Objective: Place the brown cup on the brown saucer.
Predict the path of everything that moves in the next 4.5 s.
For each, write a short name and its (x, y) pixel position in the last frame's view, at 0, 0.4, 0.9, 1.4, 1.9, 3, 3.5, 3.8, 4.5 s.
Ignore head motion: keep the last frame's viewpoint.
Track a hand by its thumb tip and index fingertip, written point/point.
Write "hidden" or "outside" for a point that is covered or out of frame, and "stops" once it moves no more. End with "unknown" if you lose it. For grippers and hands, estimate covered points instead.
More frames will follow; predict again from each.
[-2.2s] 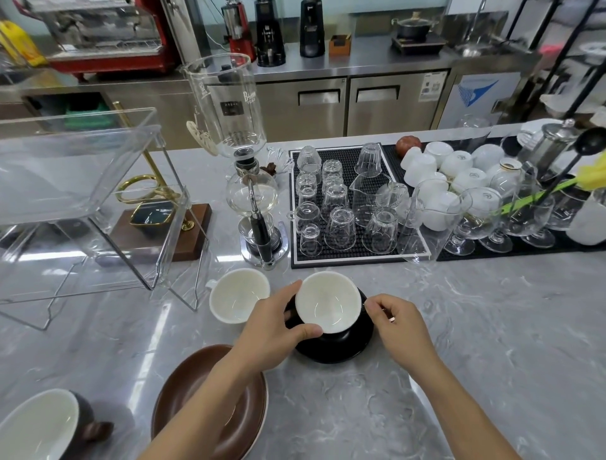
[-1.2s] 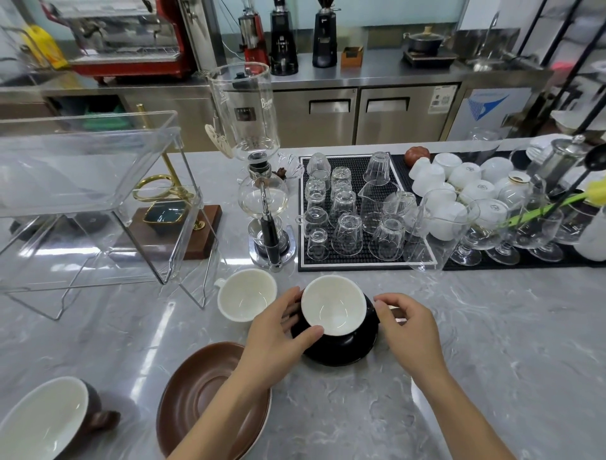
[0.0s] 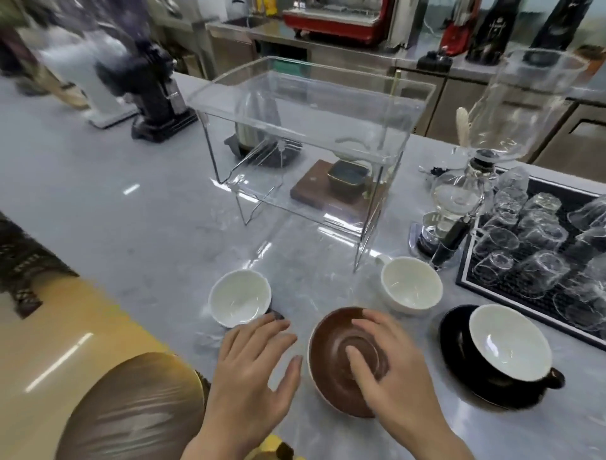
brown cup with white interior: (241, 299) (241, 299) (241, 299) (240, 301) (239, 300) (322, 309) (355, 336) (358, 340) (359, 347)
left hand: (299, 356)/(297, 340) (241, 339)/(241, 337) (235, 323)/(218, 286) (244, 335)/(225, 272) (242, 336)/(229, 277) (314, 356)/(317, 277) (348, 385)/(355, 305) (351, 392)/(360, 310) (326, 374)/(350, 302)
right hand: (349, 354)/(349, 326) (294, 336)/(296, 317) (266, 324)/(270, 315) (265, 324)/(269, 316) (269, 323)/(267, 320) (354, 358)/(356, 344) (386, 390)/(383, 377) (389, 394)/(389, 380) (391, 396)/(390, 380)

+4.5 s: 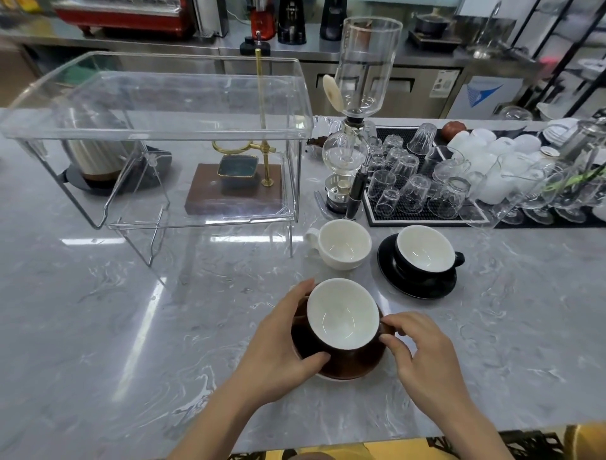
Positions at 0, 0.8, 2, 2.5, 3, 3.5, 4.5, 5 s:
brown cup with white interior: (343, 316) (343, 316) (344, 316) (344, 316) (345, 306) (311, 299) (187, 322) (172, 330)
brown saucer: (339, 345) (339, 345) (341, 338) (340, 339) (338, 329) (303, 324) (187, 353) (176, 358)
left hand: (328, 357)/(317, 281) (319, 378)/(291, 301) (327, 387)/(302, 290) (327, 383)/(307, 296) (327, 375)/(303, 284) (296, 374)/(266, 282) (191, 403)/(139, 326) (181, 408)/(128, 334)
right hand: (382, 338)/(377, 326) (391, 337)/(396, 314) (362, 381)/(369, 301) (361, 382)/(368, 302) (358, 376)/(369, 291) (334, 372)/(334, 286) (238, 378)/(214, 299) (224, 379)/(197, 307)

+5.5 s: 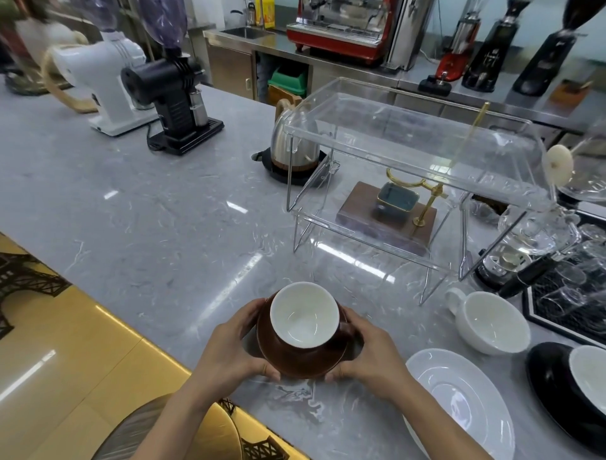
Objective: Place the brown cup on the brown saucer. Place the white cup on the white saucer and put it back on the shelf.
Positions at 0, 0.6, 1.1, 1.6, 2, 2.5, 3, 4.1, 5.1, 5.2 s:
brown saucer: (302, 341) (301, 343) (300, 341) (299, 339) (289, 334) stops
left hand: (287, 383)/(276, 301) (278, 384)/(276, 305) (295, 371)/(279, 298) (295, 371)/(278, 305) (291, 395)/(260, 318) (324, 405)/(309, 340) (404, 417)/(399, 362) (466, 395)/(452, 339) (496, 333)/(473, 286) (496, 334)/(475, 287)
right hand: (319, 380)/(327, 306) (318, 377)/(334, 300) (313, 363)/(329, 302) (312, 363)/(340, 309) (320, 376)/(361, 315) (362, 403)/(392, 343) (431, 426)/(470, 372) (480, 403)/(522, 365) (478, 337)/(523, 306) (479, 338)/(529, 304)

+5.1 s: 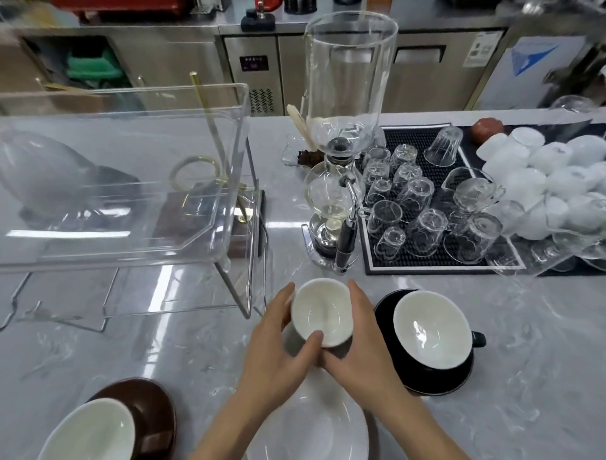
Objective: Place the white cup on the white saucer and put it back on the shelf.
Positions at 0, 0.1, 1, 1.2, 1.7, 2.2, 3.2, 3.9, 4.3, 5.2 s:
white cup: (323, 312) (322, 313) (315, 377) (310, 404) (308, 437) (305, 451) (307, 444) (307, 444) (308, 440) (309, 435)
white saucer: (311, 422) (311, 422) (311, 422) (311, 422) (311, 422) (311, 422) (311, 422) (311, 422) (308, 444) (309, 440)
left hand: (320, 335)/(294, 285) (321, 336)/(296, 286) (308, 412)/(275, 348) (304, 443)/(266, 375) outside/(261, 404) outside/(260, 422) outside/(222, 434) (261, 447)/(239, 424) (270, 447)/(256, 431) (271, 441)/(254, 436)
right hand: (307, 347)/(348, 279) (308, 348)/(349, 277) (294, 434)/(347, 316) outside/(340, 340) outside/(331, 374) outside/(324, 391) outside/(353, 394) (349, 431)/(357, 392) (345, 434)/(345, 416) (342, 428)/(350, 412)

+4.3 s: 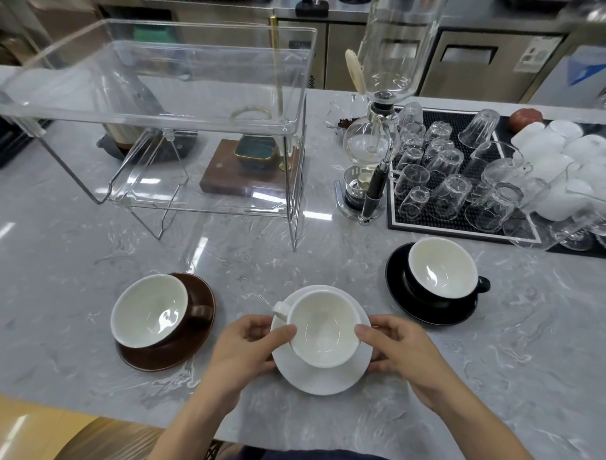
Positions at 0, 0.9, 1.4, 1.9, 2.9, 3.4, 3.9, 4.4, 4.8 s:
white cup: (324, 329) (324, 330) (320, 331) (297, 324) (186, 243) (174, 184) (192, 143) (210, 139) (210, 138)
white saucer: (321, 343) (321, 344) (316, 345) (286, 330) (171, 263) (167, 208) (187, 172) (208, 166) (208, 165)
left hand: (291, 332)/(280, 324) (292, 332)/(277, 331) (286, 337)/(271, 332) (258, 338)/(246, 316) (126, 256)/(136, 237) (140, 188)/(140, 186) (150, 138)/(154, 144) (170, 117)/(173, 158) (174, 120)/(173, 146)
right hand: (356, 331)/(356, 325) (352, 332)/(360, 326) (351, 334)/(357, 323) (330, 328)/(337, 300) (218, 249)/(234, 232) (197, 184)/(201, 177) (203, 127)/(233, 165) (234, 122)/(247, 138) (234, 122)/(244, 142)

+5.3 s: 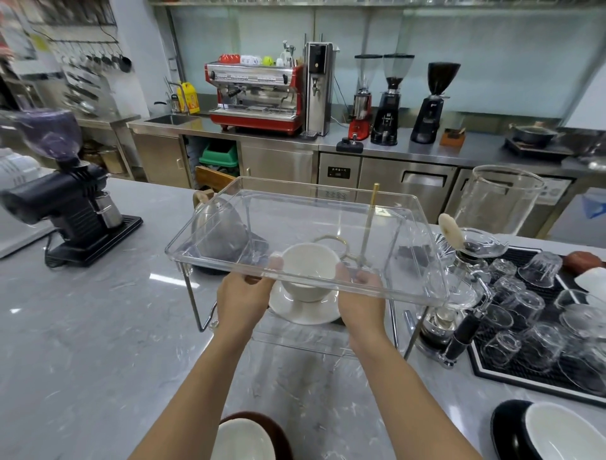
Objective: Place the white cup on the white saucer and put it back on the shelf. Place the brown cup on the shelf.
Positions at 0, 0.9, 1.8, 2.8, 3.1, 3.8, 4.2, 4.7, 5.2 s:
brown cup with white interior: (243, 441) (243, 441) (243, 441) outside outside (242, 451) (241, 422) (225, 369) (242, 231)
brown saucer: (266, 434) (266, 434) (266, 434) (266, 458) (267, 457) (269, 431) (271, 399) (266, 353) (272, 261)
white cup: (309, 271) (299, 301) stops
white saucer: (306, 300) (299, 326) stops
left hand: (283, 253)/(275, 279) (278, 414)/(272, 369) outside outside/(179, 450) outside/(179, 453) outside/(192, 459) outside/(189, 425) (127, 452)/(153, 376) (166, 228)/(192, 222)
right hand: (340, 261)/(346, 269) (284, 390)/(293, 333) outside/(289, 452) outside/(269, 437) outside/(270, 426) outside/(281, 415) (274, 451)/(275, 406) (261, 402)/(262, 369) (275, 229)/(272, 234)

